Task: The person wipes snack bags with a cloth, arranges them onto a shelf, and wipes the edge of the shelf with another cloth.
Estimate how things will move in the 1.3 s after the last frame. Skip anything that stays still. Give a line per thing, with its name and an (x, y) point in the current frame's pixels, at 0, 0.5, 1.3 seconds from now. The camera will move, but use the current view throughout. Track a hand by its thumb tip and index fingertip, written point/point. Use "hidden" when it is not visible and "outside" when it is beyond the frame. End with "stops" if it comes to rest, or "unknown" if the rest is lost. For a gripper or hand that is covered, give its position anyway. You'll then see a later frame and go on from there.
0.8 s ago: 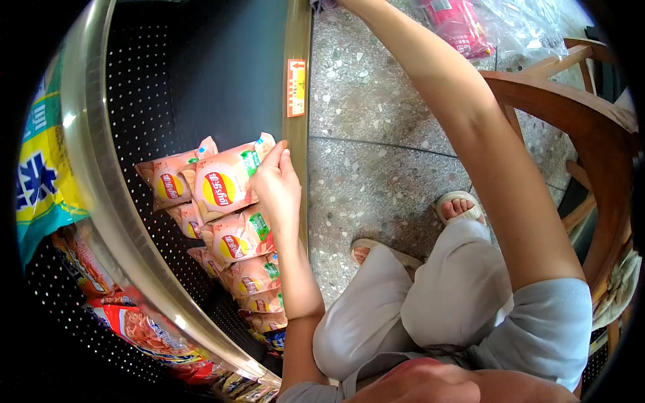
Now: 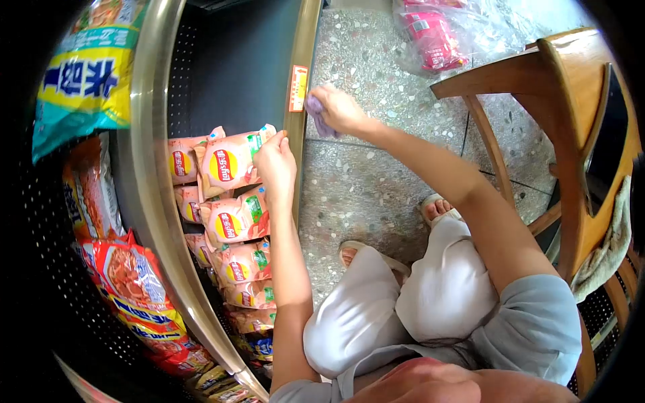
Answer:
purple cloth: (319, 116) (345, 157) (260, 148)
left hand: (283, 139)/(282, 134) (322, 155)/(303, 139) (364, 85)/(318, 48)
right hand: (322, 107)/(312, 98) (350, 138)/(326, 119) (404, 119)/(394, 92)

